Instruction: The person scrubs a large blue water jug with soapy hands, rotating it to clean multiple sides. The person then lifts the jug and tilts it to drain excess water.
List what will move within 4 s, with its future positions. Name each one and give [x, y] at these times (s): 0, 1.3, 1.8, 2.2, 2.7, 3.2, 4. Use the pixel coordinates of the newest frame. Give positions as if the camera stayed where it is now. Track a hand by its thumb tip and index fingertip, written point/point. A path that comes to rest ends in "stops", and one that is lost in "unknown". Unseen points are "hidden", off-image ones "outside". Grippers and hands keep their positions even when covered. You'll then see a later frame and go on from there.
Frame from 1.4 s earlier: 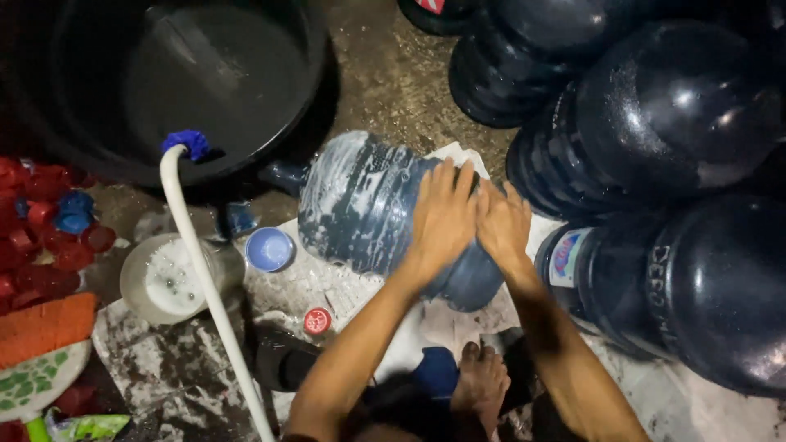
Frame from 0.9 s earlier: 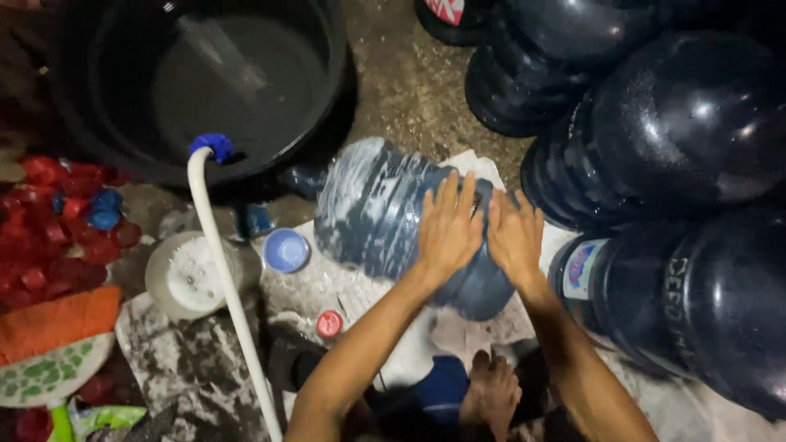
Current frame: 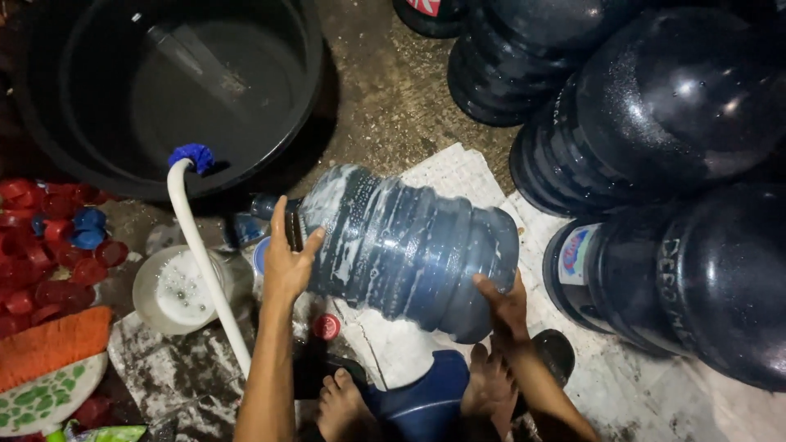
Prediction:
large soapy blue water jug: [399, 252] [390, 255] [402, 226] [389, 214] [398, 238] [395, 245] [410, 232]
small dark scrubbing sponge: [293, 227] [286, 289] [326, 268] [441, 315] [179, 279] [177, 278] [385, 287]
left hand: [321, 232]/[281, 195] [295, 281]/[281, 268] [349, 267]/[331, 240] [457, 322]/[442, 282] [198, 282]/[161, 272] [181, 283]/[166, 271] [396, 293]/[394, 268]
right hand: [470, 273]/[492, 261] [414, 176]/[428, 143] [398, 243]/[431, 183] [375, 188]/[414, 137] [379, 247]/[380, 185] [381, 257]/[375, 194] [416, 188]/[408, 183]

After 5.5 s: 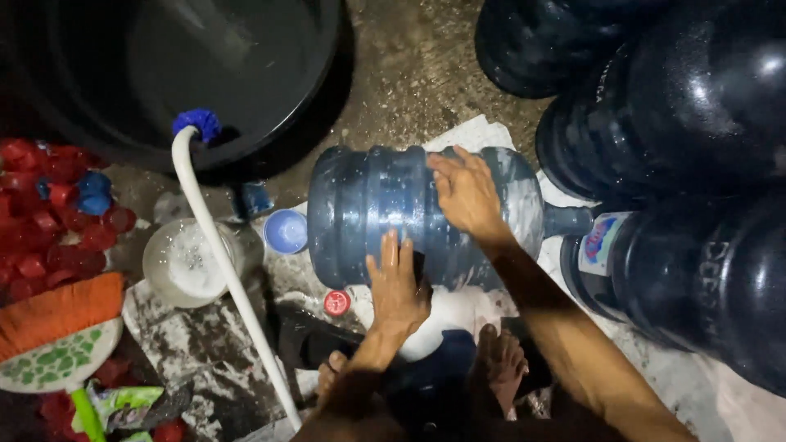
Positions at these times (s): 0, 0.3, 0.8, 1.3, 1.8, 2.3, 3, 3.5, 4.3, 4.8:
large soapy blue water jug: [430, 219] [429, 217] [431, 219] [430, 217] [433, 221] [431, 219] [431, 227] [423, 256] [426, 261] [433, 255]
small dark scrubbing sponge: [415, 265] [418, 250] [374, 184] hidden hidden hidden [361, 153] hidden hidden hidden
left hand: [424, 277]/[407, 238] [421, 252]/[414, 214] [383, 191]/[369, 139] [350, 172]/[342, 131] [350, 181]/[317, 134] [375, 167]/[360, 129] [374, 161]/[358, 128] [374, 214]/[353, 177] [369, 183]/[365, 148] [366, 152]/[365, 139]
right hand: [438, 175]/[428, 168] [439, 172]/[428, 164] [433, 168]/[428, 160] [424, 165]/[427, 157] [419, 170]/[427, 161] [423, 167]/[430, 157] [427, 181]/[427, 165] [404, 308]/[413, 227] [405, 306]/[421, 224] [410, 305]/[426, 227]

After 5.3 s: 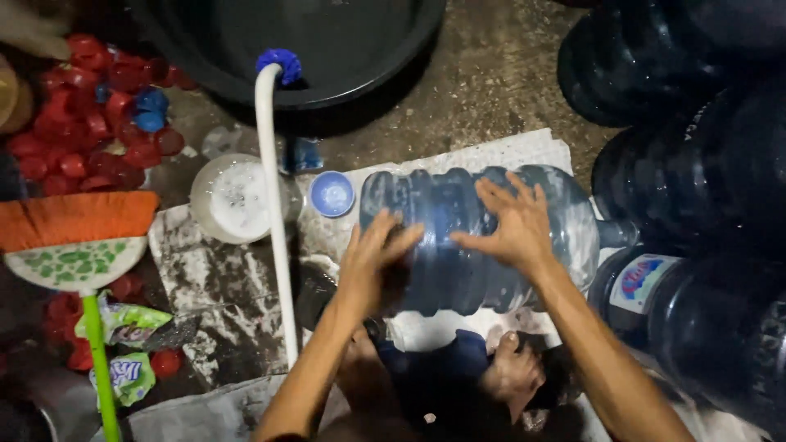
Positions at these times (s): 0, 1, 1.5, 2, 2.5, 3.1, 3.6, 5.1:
large soapy blue water jug: [481, 239] [471, 166] [474, 150] [468, 148] [454, 150] [477, 207] [486, 200] [484, 193]
small dark scrubbing sponge: [395, 264] [351, 197] [351, 187] [347, 202] [327, 206] [369, 223] [374, 174] hidden
left hand: [388, 258]/[419, 228] [396, 213]/[343, 164] [400, 197]/[330, 157] [397, 207]/[343, 176] [372, 205]/[326, 181] [387, 231]/[354, 187] [383, 189]/[376, 163] [385, 191]/[382, 163]
right hand: [451, 241]/[477, 186] [595, 192]/[564, 210] [606, 123]/[576, 133] [583, 111]/[579, 126] [606, 106]/[597, 128] [545, 168]/[579, 136] [466, 190]/[461, 168] [459, 173]/[453, 151]

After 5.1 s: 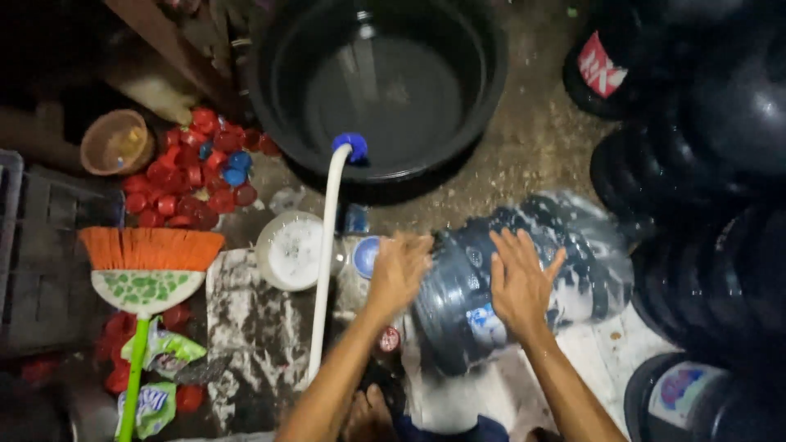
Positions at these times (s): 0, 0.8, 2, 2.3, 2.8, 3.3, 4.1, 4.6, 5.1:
large soapy blue water jug: [518, 276] [525, 281] [524, 275] [522, 271] [512, 267] [514, 266] [508, 259] [508, 262] [515, 267]
small dark scrubbing sponge: hidden hidden hidden [420, 248] [282, 232] [299, 230] [365, 283] [420, 327] [426, 304]
left hand: [427, 263]/[427, 238] [476, 277]/[485, 254] [433, 281]/[436, 263] [417, 267]/[420, 241] [291, 232]/[282, 219] [303, 243]/[296, 230] [417, 296]/[429, 278] [422, 285]/[404, 250] [436, 255]/[445, 235]
right hand: [495, 255]/[492, 235] [505, 263]/[498, 244] [496, 243]/[492, 228] [491, 238]/[489, 223] [482, 238]/[484, 220] [484, 236]/[486, 218] [472, 222]/[473, 208] [479, 230]/[477, 216] [486, 243]/[483, 227]

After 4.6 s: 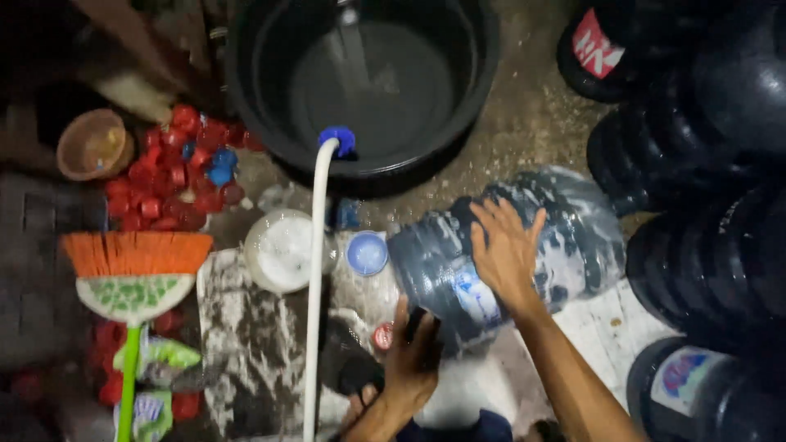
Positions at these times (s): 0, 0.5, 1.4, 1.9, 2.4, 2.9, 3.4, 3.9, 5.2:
large soapy blue water jug: [506, 255] [514, 260] [515, 247] [502, 229] [497, 226] [509, 276] [504, 260] [508, 265] [487, 279]
small dark scrubbing sponge: [418, 327] [423, 303] [433, 258] [407, 219] [397, 209] [430, 195] [400, 305] [492, 303] hidden
left hand: [418, 282]/[397, 247] [431, 250]/[440, 229] [447, 271]/[433, 231] [427, 233]/[404, 190] [419, 228]/[391, 180] [436, 218]/[435, 174] [422, 316]/[394, 288] [497, 321]/[503, 297] [460, 228]/[449, 202]
right hand: [475, 222]/[473, 208] [483, 236]/[480, 219] [473, 225]/[467, 209] [519, 265]/[557, 238] [597, 203]/[600, 192] [552, 303]/[615, 269] [577, 228]/[589, 210] [581, 233]/[592, 213] [574, 305]/[568, 278]

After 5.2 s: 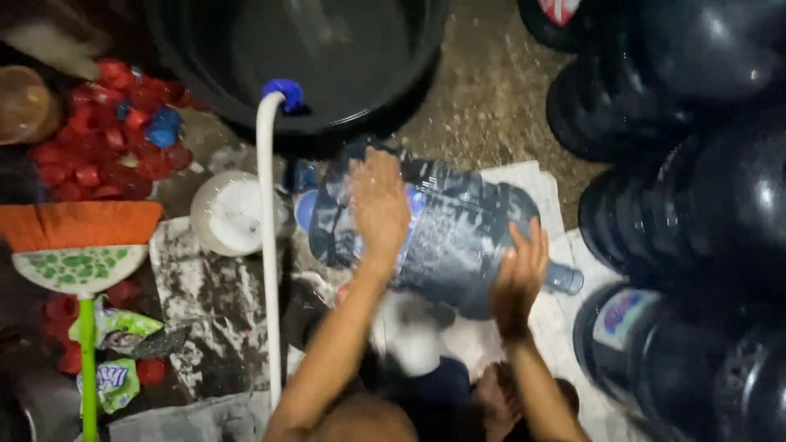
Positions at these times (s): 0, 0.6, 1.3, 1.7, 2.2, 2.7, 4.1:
large soapy blue water jug: [432, 233] [425, 234] [429, 216] [426, 218] [425, 221] [426, 221] [427, 208]
left hand: [407, 183]/[395, 157] [380, 176]/[373, 153] [430, 230]/[421, 194] [374, 213]/[370, 189] [436, 242]/[433, 215] [424, 265]/[430, 244] [355, 254]/[334, 232]
right hand: [514, 253]/[509, 228] [507, 252]/[506, 224] [490, 207]/[511, 179] [493, 210]/[511, 180] [489, 208]/[509, 178] [489, 216]/[510, 184] [490, 207]/[512, 175]

